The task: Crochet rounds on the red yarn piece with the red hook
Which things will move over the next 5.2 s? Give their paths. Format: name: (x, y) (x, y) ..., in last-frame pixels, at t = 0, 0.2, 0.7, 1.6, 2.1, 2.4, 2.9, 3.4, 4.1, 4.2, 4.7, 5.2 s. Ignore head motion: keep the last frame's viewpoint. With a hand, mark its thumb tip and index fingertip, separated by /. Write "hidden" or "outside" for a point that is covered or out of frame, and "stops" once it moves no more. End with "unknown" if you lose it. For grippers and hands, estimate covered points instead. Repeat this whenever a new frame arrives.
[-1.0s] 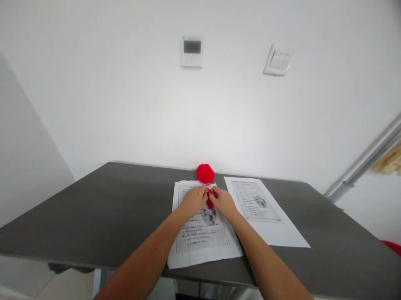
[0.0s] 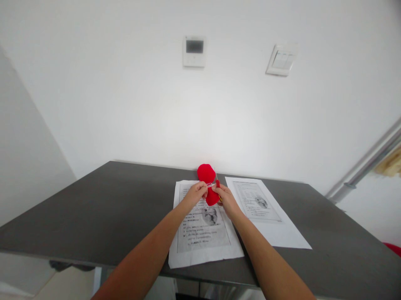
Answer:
red crocheted piece: (212, 197) (213, 198) (212, 195) (212, 196) (210, 196) (207, 197) (206, 201) stops
red-handled crochet hook: (217, 183) (219, 183) (220, 182) (219, 182) (218, 183) (220, 183) (214, 188) (213, 190) (216, 186) stops
right hand: (213, 188)/(214, 192) (213, 189)/(215, 192) (215, 187)/(217, 190) (213, 187)/(215, 190) (212, 186)/(214, 191) (213, 185)/(215, 189) (212, 192)/(209, 194) (206, 193)/(207, 189) (208, 191)/(207, 189) stops

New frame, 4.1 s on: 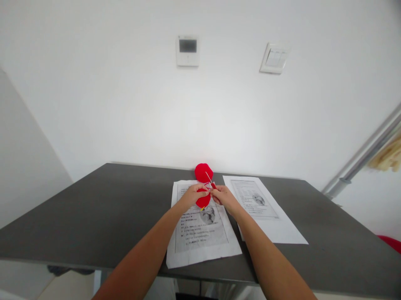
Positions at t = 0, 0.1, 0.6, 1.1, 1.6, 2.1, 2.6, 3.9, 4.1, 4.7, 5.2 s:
red-handled crochet hook: (213, 185) (213, 185) (212, 186) (212, 187) (227, 181) stops
left hand: (209, 190)/(210, 189) (209, 191)/(210, 191) (208, 189)/(210, 190) (208, 188)/(210, 188) (204, 183)/(206, 187) (203, 181)/(204, 186) (205, 182)/(202, 187) (202, 180)/(203, 185) (201, 180)/(203, 184) (205, 181)/(202, 185) (211, 191)/(206, 188)
right hand: (205, 191)/(204, 188) (205, 191)/(204, 188) (204, 190)/(203, 188) (204, 189)/(203, 188) (223, 173)/(214, 185) (221, 175)/(216, 183) (221, 176)/(215, 183) stops

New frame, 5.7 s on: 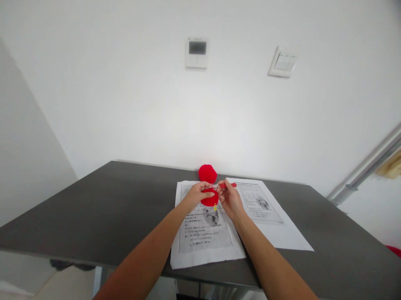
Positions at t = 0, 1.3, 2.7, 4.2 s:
red crocheted piece: (210, 198) (218, 196) (230, 189) (219, 194)
red-handled crochet hook: (231, 185) (233, 184) (241, 185) (232, 187)
right hand: (225, 178)/(219, 184) (222, 179)/(221, 192) (234, 175)/(233, 189) (222, 179)/(222, 191)

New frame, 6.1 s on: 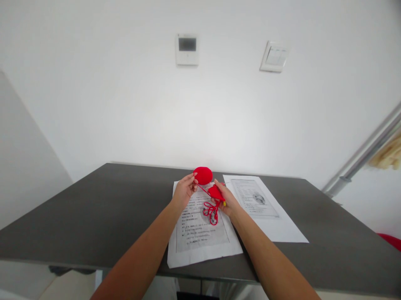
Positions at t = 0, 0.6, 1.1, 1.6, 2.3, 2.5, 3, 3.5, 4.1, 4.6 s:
red crocheted piece: hidden (221, 189) (214, 199) (215, 196) (219, 191) (220, 190) (213, 206) (215, 204) (217, 201) (214, 206)
left hand: (195, 175)/(197, 176) (208, 187)/(209, 186) (200, 181)/(207, 180) (194, 174)/(198, 178) (212, 195)/(215, 198) (209, 190)/(211, 192) (200, 178)/(204, 178) (203, 181)/(206, 180) (204, 181)/(207, 184) (200, 185)/(200, 183)

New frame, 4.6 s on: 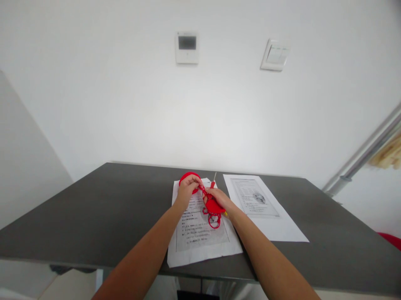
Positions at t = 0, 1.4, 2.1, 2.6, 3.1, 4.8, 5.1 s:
red yarn ball: (189, 178) (200, 186) (207, 191) (203, 182) (198, 179) (180, 174) (180, 174)
red crocheted piece: (214, 205) (229, 190) (226, 196) (222, 199) (224, 198) (229, 196) (229, 196)
red-handled crochet hook: (213, 184) (239, 179) (228, 178) (220, 180) (221, 178) (225, 177) (225, 177)
left hand: (200, 184)/(200, 183) (201, 186)/(199, 178) (204, 198)/(209, 182) (201, 183)/(198, 172) (196, 176)/(193, 171) (176, 170)/(175, 167) (176, 170)/(175, 168)
right hand: (203, 187)/(199, 189) (229, 175)/(229, 181) (217, 178)/(214, 177) (208, 185)/(205, 185) (210, 182)/(206, 182) (217, 175)/(216, 186) (217, 174)/(216, 186)

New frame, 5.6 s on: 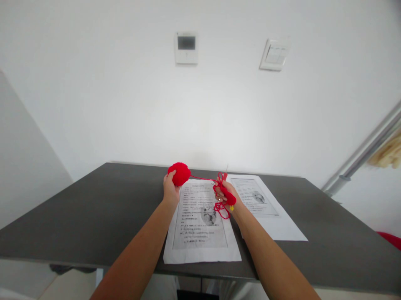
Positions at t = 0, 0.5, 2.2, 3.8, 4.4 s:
red yarn ball: (179, 173) (179, 173) (179, 174) (185, 172) (191, 168)
left hand: (176, 170)/(175, 168) (176, 171)/(175, 168) (176, 171)/(175, 168) (180, 169)/(180, 167) (185, 168)/(186, 165)

